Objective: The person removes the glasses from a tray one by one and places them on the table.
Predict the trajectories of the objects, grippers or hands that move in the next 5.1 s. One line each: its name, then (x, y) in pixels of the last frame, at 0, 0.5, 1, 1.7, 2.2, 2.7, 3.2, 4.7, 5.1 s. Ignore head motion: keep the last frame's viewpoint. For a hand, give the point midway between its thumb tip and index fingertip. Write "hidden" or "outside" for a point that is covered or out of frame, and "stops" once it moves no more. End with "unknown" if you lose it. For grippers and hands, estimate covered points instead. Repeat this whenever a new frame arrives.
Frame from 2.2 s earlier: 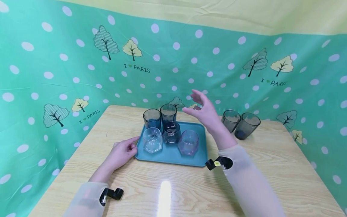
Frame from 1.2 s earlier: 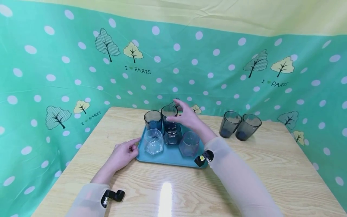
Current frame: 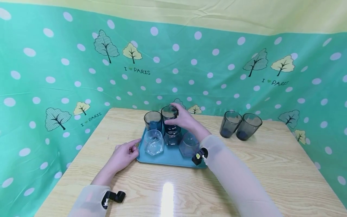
tall smoky glass with blue base: (170, 118) (170, 117) (171, 117) (174, 112) (178, 109) (187, 107) (198, 107) (231, 114) (243, 114)
right hand: (165, 112) (166, 113) (167, 113) (171, 108) (175, 104) (185, 101) (197, 101) (232, 109) (246, 108)

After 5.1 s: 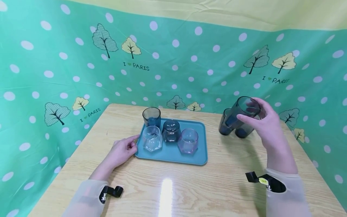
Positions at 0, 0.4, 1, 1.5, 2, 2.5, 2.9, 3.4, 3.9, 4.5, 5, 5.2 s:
tall smoky glass with blue base: (242, 112) (253, 114) (269, 118) (275, 120) (280, 121) (281, 124) (276, 125) (273, 127) (271, 128) stops
right hand: (245, 106) (256, 108) (270, 110) (276, 113) (282, 114) (286, 115) (280, 117) (277, 119) (275, 119) (273, 120) stops

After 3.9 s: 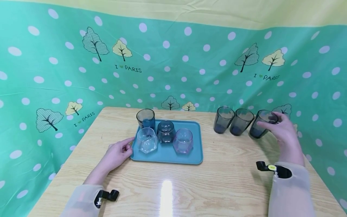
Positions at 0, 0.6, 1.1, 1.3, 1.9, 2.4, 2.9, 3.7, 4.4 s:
right hand: (267, 116) (265, 116) (265, 117) (265, 117) (264, 117) (265, 116) (268, 112) (268, 102) (237, 93)

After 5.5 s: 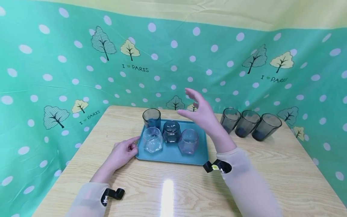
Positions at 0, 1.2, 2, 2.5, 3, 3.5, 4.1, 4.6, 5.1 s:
right hand: (179, 99) (150, 111) (148, 113) stops

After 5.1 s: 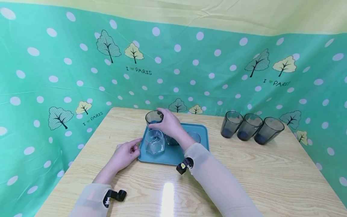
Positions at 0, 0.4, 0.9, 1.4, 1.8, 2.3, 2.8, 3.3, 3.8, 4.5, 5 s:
tall smoky glass with blue base: (155, 121) (155, 121) (156, 117) (160, 111) (167, 109) (183, 108) (203, 107) (222, 110) (241, 114) (260, 123) (274, 129)
right hand: (150, 116) (151, 116) (151, 111) (156, 103) (163, 99) (180, 98) (201, 97) (223, 99) (243, 102) (263, 112) (278, 118)

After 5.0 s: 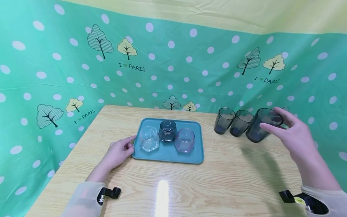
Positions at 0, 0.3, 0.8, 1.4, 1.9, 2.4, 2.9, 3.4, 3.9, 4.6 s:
tall smoky glass with blue base: (264, 125) (272, 127) (278, 131) (285, 130) (285, 130) (282, 129) (280, 129) stops
right hand: (268, 114) (277, 116) (285, 120) (294, 120) (293, 120) (291, 122) (289, 121) stops

